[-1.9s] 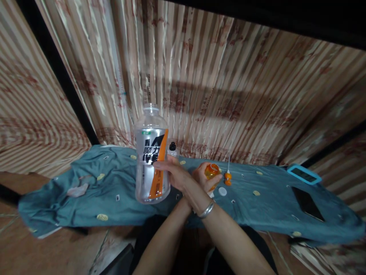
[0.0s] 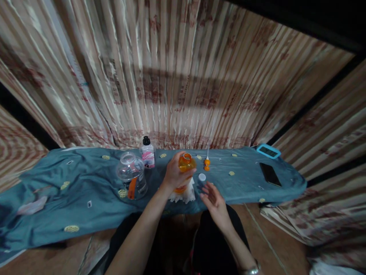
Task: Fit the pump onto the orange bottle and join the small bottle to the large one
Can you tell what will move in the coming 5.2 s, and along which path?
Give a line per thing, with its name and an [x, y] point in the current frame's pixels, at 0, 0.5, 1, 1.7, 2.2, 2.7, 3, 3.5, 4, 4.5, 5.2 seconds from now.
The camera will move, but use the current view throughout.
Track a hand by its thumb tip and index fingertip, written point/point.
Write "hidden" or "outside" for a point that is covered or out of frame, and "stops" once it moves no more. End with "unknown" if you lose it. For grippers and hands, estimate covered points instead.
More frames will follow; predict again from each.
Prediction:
orange pump with white tube: [207, 162] [207, 162] [207, 162] [207, 162] [209, 161] [211, 160] [242, 173] [268, 186] [246, 122] [187, 148] [188, 148]
left hand: [194, 170]/[186, 155] [193, 173]/[182, 157] [190, 174]/[184, 161] stops
right hand: [200, 193]/[204, 183] [204, 187]/[205, 179] [204, 184]/[206, 177] [202, 177]/[203, 170] unknown

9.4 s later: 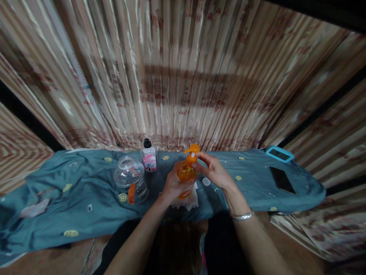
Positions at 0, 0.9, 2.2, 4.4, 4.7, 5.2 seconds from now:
white tissue: [187, 200] [187, 200] [187, 200] [196, 162] [186, 157] [196, 160]
right hand: [190, 165]/[189, 158] [188, 166]/[189, 158] [187, 164]/[192, 158] [196, 160]/[196, 149] [185, 153]/[185, 152] [196, 153]/[190, 153]

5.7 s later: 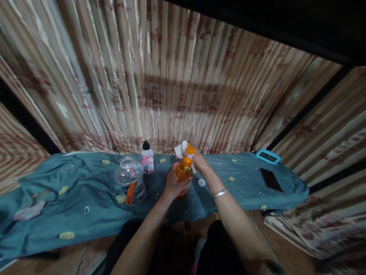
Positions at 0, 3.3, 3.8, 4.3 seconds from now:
white tissue: [182, 150] [192, 162] [196, 176] [196, 181]
left hand: [191, 177]/[184, 167] [191, 181]/[184, 167] [184, 180]/[175, 164] [195, 184]/[174, 161]
right hand: [184, 143]/[181, 148] [194, 154]/[187, 157] [197, 166]/[190, 168] [182, 167]/[180, 170]

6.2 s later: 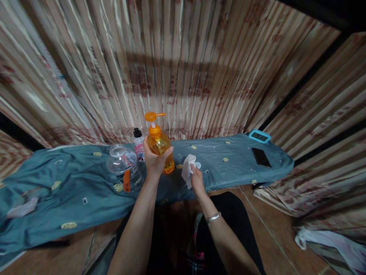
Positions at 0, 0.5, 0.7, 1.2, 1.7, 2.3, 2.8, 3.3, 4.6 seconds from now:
orange bottle: [162, 150] [164, 146] [169, 145] [194, 140] [207, 142] stops
orange pump with white tube: [153, 125] [157, 122] [164, 122] [195, 117] [216, 122] stops
white tissue: [188, 169] [185, 174] [185, 174] [185, 174] [185, 174] [185, 174] [179, 175] [178, 178] [173, 175]
left hand: [172, 148]/[151, 135] [175, 144]/[153, 132] [182, 144]/[158, 131] [193, 155]/[175, 137] [190, 162]/[181, 145] [175, 161]/[173, 149] [168, 174]/[168, 165] [167, 166]/[168, 168] [163, 167]/[146, 160]
right hand: [185, 163]/[183, 164] [162, 164]/[175, 147] [167, 158]/[173, 149] [192, 147]/[195, 145] [202, 147]/[202, 146] [208, 150]/[207, 149] [181, 171]/[181, 166] [177, 168]/[178, 167] [133, 146]/[134, 138]

